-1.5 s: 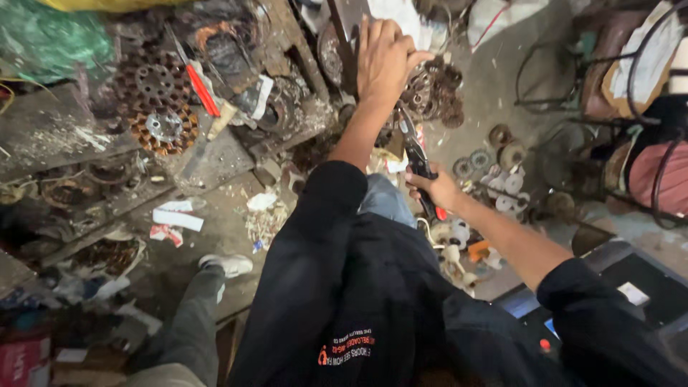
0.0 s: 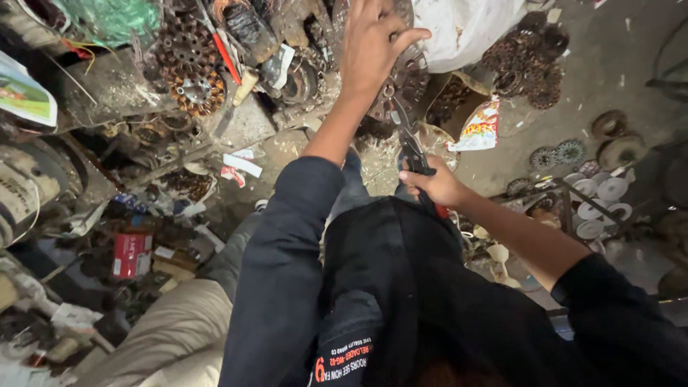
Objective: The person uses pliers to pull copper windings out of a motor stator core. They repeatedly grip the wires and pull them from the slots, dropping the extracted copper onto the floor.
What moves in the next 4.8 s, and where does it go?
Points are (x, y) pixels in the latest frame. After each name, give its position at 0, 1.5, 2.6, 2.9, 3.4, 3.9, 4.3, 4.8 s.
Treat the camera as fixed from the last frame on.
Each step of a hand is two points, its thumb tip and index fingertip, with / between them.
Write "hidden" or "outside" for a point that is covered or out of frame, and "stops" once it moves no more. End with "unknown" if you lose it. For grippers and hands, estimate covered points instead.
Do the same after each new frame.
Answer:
pliers with red and black handles: (414, 155) (412, 150) (422, 157) (416, 167) (406, 161) (399, 159) (408, 153) (412, 154)
left hand: (426, 38)/(399, 33) (421, 40)/(414, 34) unknown
right hand: (401, 176)/(405, 175) (399, 174)/(405, 175) (401, 168)/(410, 175) (407, 182)/(405, 178) (399, 179)/(397, 183) (384, 173)/(383, 162) (391, 168)/(402, 144) (396, 170)/(406, 140)

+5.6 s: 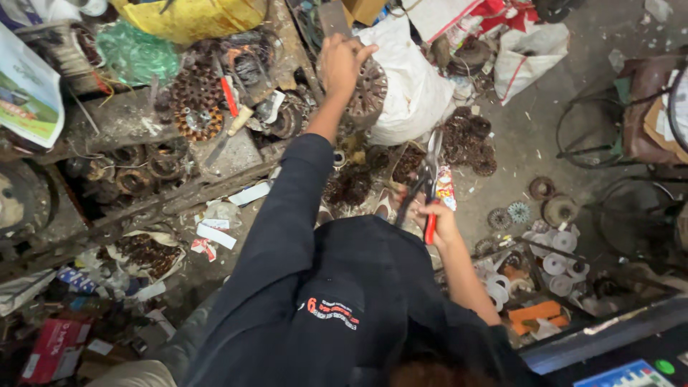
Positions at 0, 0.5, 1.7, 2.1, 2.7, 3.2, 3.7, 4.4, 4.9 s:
pliers with red and black handles: (427, 181) (444, 211) (389, 164) (388, 158) (393, 160) (391, 154) (394, 155) (391, 154) (396, 151)
left hand: (377, 50)/(361, 52) (362, 44)/(345, 40) (371, 56)/(365, 60) (373, 57)/(366, 63) (374, 59)/(367, 65) (370, 56)/(368, 59) (372, 48)/(366, 53) stops
right hand: (421, 211)/(418, 188) (436, 219)/(430, 216) (385, 179)/(377, 171) (385, 177)/(377, 170) (390, 178)/(386, 177) (382, 169)/(380, 171) (389, 169)/(384, 170) (384, 168)/(381, 169) (391, 160)/(383, 164)

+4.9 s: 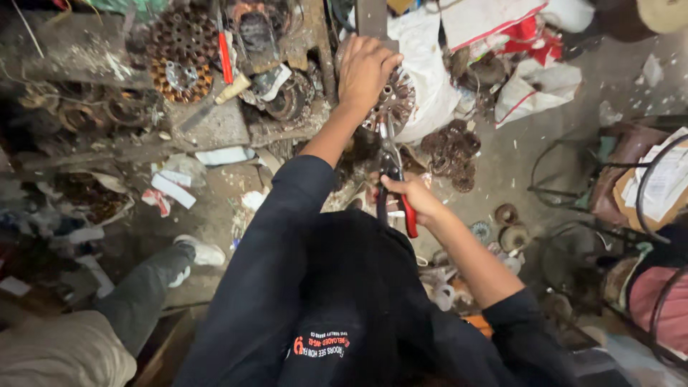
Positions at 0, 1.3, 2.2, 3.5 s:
left hand: (400, 55)/(388, 55) (362, 156)/(377, 172) (366, 178)/(363, 193) (405, 53)/(396, 44)
right hand: (384, 176)/(374, 175) (385, 169)/(379, 176) (382, 185)/(370, 189) (374, 183)/(366, 179)

